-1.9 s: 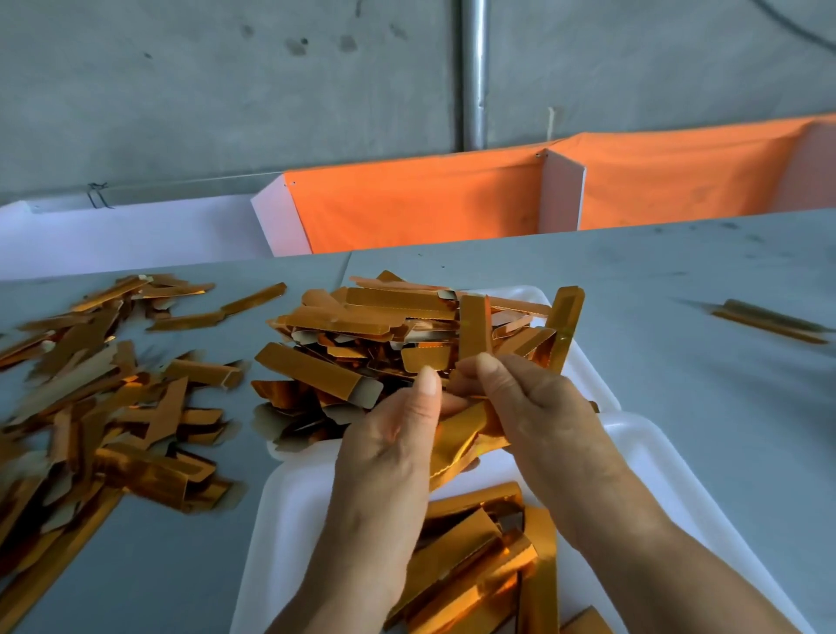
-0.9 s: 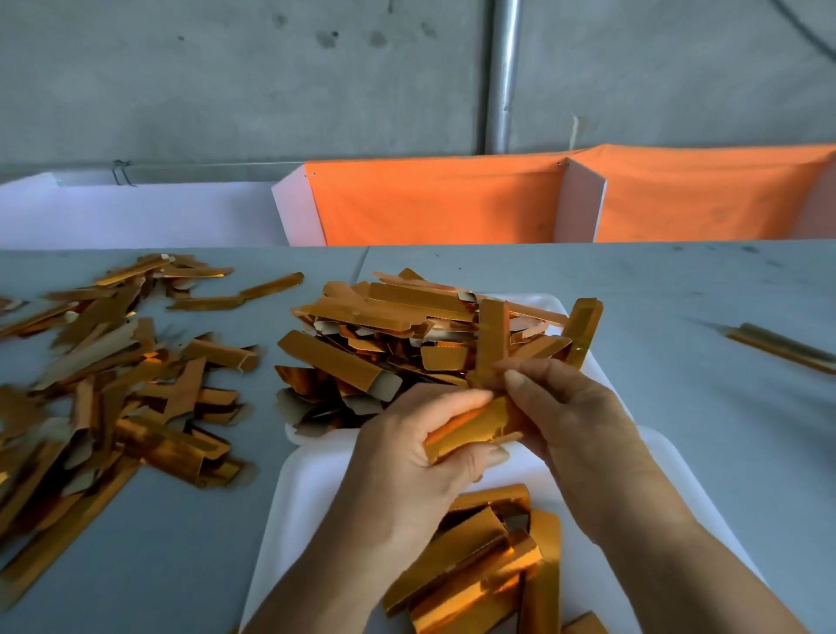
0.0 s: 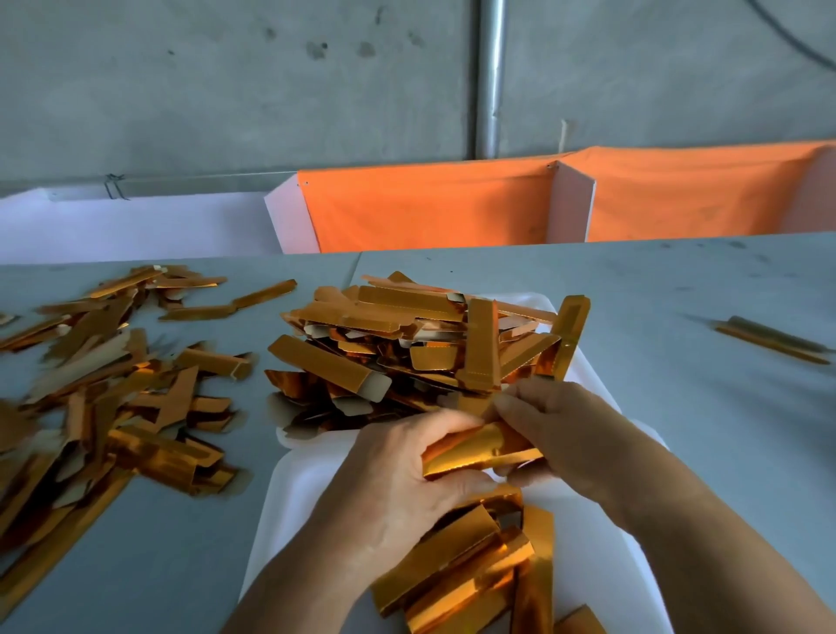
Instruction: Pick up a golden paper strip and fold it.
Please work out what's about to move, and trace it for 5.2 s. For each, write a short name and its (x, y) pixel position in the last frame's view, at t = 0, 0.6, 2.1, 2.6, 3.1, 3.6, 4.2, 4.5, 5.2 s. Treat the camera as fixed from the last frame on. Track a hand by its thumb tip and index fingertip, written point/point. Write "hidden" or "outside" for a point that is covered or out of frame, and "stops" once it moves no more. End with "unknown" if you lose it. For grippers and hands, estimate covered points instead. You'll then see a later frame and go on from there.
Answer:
folded golden paper sleeve: (478, 447) (496, 535) (481, 537) stops
golden paper strip with flaps: hidden hidden hidden (482, 378) (545, 343) (493, 418) (515, 415) (501, 410) (459, 407)
golden paper strip with white tab: hidden hidden hidden hidden (459, 298) (444, 431) (437, 394) (425, 418) (397, 388)
left hand: (509, 485)/(499, 414) (520, 536)/(498, 468) (450, 429)/(466, 425) (448, 427)/(458, 410) (449, 409)/(463, 407) (468, 405)/(472, 369) (431, 389)/(435, 345) (474, 420)/(475, 399) (453, 388)/(449, 380)
right hand: (489, 397)/(480, 424) (515, 351)/(512, 352) (482, 383)/(474, 379) (499, 353)/(486, 352) (561, 287)/(542, 277) (503, 357)/(487, 348) (521, 355)/(509, 350) (511, 358)/(508, 350) (449, 401)/(459, 387)

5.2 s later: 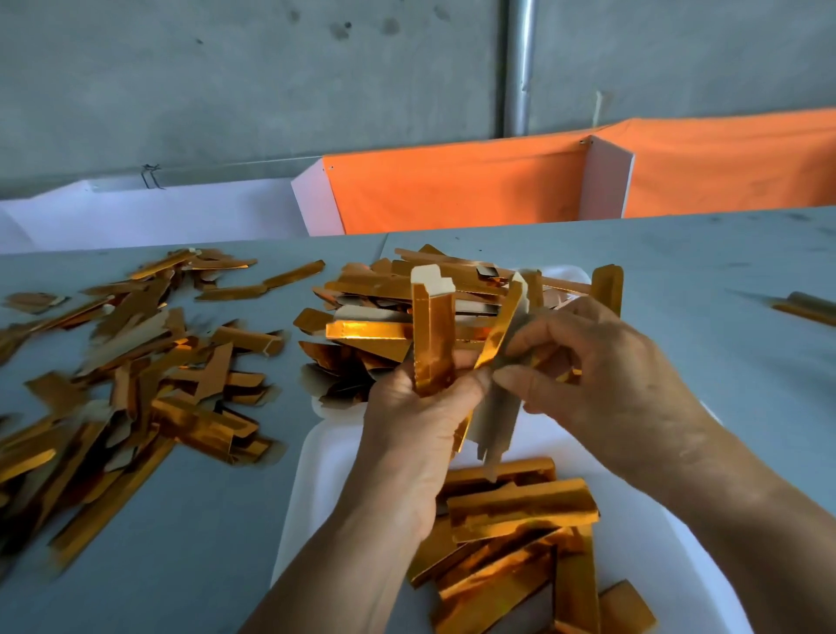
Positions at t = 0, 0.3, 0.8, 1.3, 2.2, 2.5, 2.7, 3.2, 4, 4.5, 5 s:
golden paper strip with flaps: (499, 376) (494, 373) (517, 386) (521, 380) (538, 394) (541, 393) (534, 386) (529, 390) (561, 383) (540, 402) (541, 383)
golden paper strip with white tab: (434, 356) (424, 356) (451, 376) (460, 389) (476, 388) (469, 386) (459, 382) (457, 399) (433, 323) (434, 332) (434, 332)
left hand: (492, 357)/(489, 348) (481, 362)/(481, 362) (510, 380)/(518, 373) (541, 388)/(526, 368) (540, 390)/(522, 380) (538, 390)/(525, 382) (529, 386)/(515, 377) (489, 359)/(501, 369) (480, 330)/(500, 373) (535, 398)/(527, 377) (496, 367)/(501, 348)
right hand: (488, 370)/(499, 356) (508, 384)/(492, 372) (537, 350)/(527, 348) (542, 354)/(523, 344) (508, 374)/(504, 332) (484, 344)/(529, 312) (495, 361)/(496, 330) (539, 328)/(505, 330) (562, 323)/(526, 316) (561, 320)/(536, 329) (562, 329)/(561, 328)

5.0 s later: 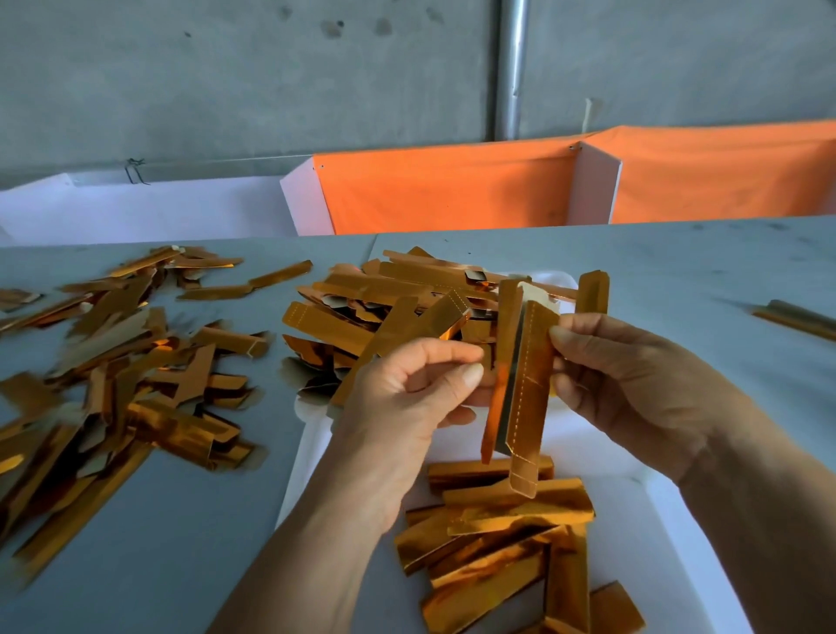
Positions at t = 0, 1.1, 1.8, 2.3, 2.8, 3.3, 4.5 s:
golden paper strip with flaps: (526, 390) (519, 402) (527, 402) (533, 403) (524, 400) (510, 411) (488, 383)
left hand: (481, 374)/(486, 354) (518, 379)/(511, 375) (497, 362)/(513, 382) (501, 355)/(503, 359) (501, 366)/(522, 375) (502, 400)/(518, 408) (493, 370)/(493, 373)
right hand: (548, 336)/(547, 335) (531, 359)/(512, 357) (530, 383)/(509, 372) (524, 373)/(517, 374) (515, 364)/(505, 373) (507, 358)/(503, 396) (494, 386)/(491, 404)

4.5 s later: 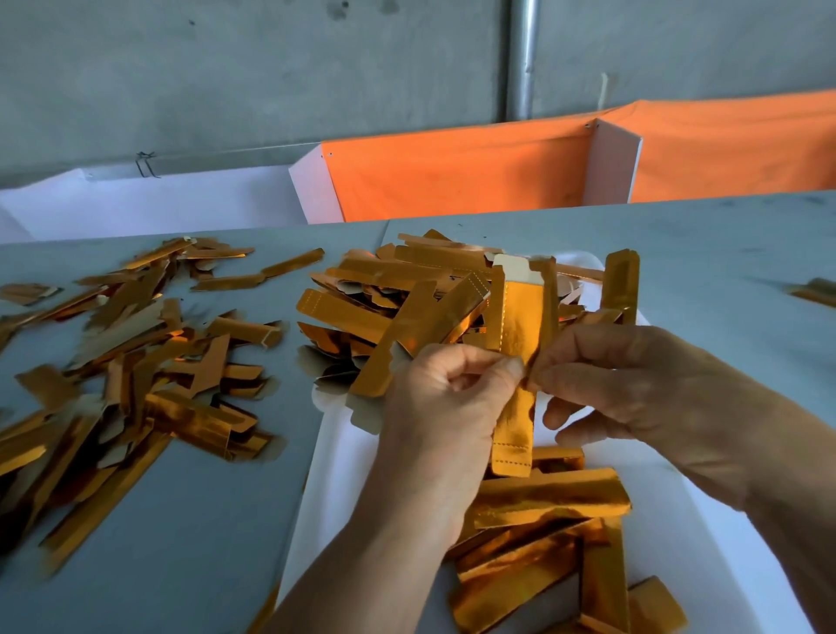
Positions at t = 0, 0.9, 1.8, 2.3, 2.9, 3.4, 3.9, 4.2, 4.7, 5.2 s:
golden paper strip with flaps: (517, 369) (524, 381) (536, 390) (550, 361) (559, 380) (548, 402) (534, 400) (520, 402) (530, 360) (531, 367)
left hand: (523, 354)/(522, 358) (537, 375)/(535, 354) (521, 358)/(542, 364) (541, 336)/(550, 337) (537, 355)/(550, 354) (510, 345)/(525, 355) (525, 375)/(514, 354) (504, 362)/(509, 342) (573, 384)/(541, 291) (571, 387)/(537, 303)
right hand: (524, 372)/(522, 390) (523, 371)/(512, 395) (519, 361)/(518, 387) (526, 344)/(540, 376) (529, 386)/(534, 350) (550, 374)/(533, 345) (581, 299)/(540, 320) (575, 325)/(558, 344) (562, 312)/(580, 294) (551, 342)/(559, 340)

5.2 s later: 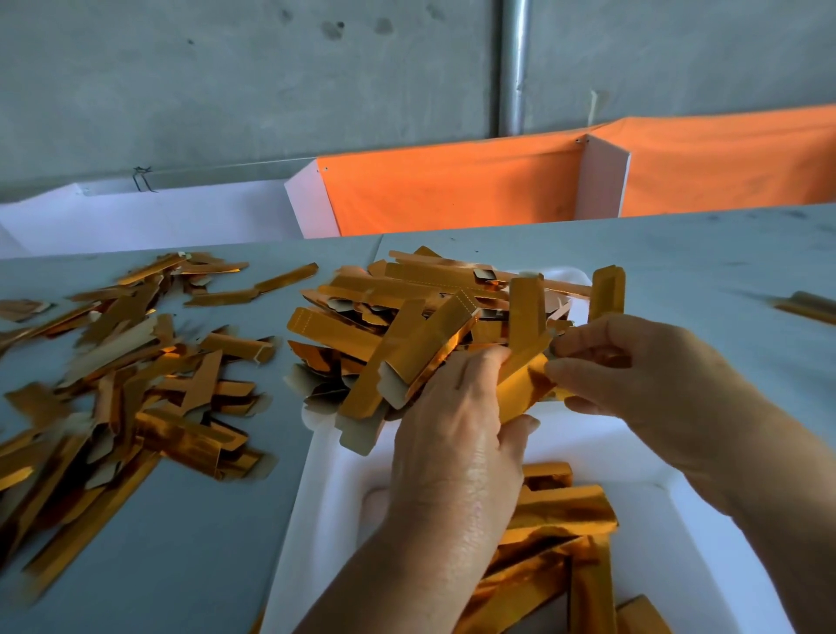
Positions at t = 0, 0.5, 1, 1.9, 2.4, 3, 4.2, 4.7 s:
golden paper strip with flaps: (516, 386) (515, 390) (522, 389) (535, 381) (553, 434) (545, 410) (525, 395) (521, 396)
left hand: (555, 406)/(521, 323) (550, 404)/(527, 327) (553, 407)/(534, 328) (562, 390)/(561, 343) (565, 402)/(570, 413) (604, 428)/(569, 379) (574, 430)/(562, 370) (580, 431)/(558, 360)
right hand: (536, 361)/(543, 359) (535, 378)/(531, 372) (530, 390)/(512, 389) (555, 387)/(532, 389) (569, 375)/(552, 360) (529, 358)/(547, 342) (548, 387)/(568, 376) (579, 369)/(550, 357)

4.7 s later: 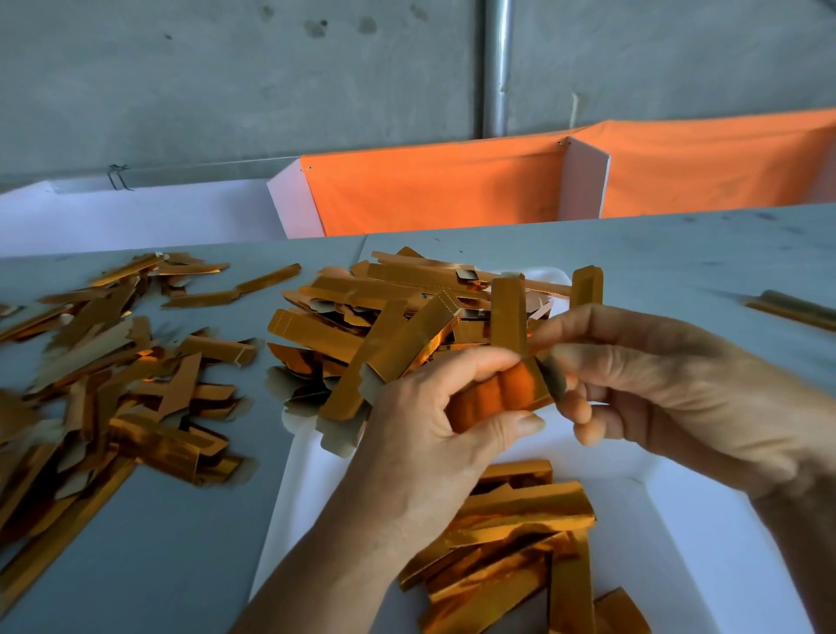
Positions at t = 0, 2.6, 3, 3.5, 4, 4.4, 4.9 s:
golden paper strip with flaps: (499, 395) (507, 329) (480, 392) (504, 440) (503, 386) stops
left hand: (556, 429)/(536, 359) (560, 385)/(440, 249) (506, 372)/(498, 321) (504, 396)/(527, 416) (553, 403)/(542, 360) (556, 412)/(562, 335) (550, 408)/(560, 335)
right hand: (554, 368)/(527, 356) (555, 401)/(522, 353) (491, 397)/(484, 372) (548, 347)/(531, 350) (557, 340)/(533, 348) (556, 358)/(553, 345) (562, 358)/(552, 357)

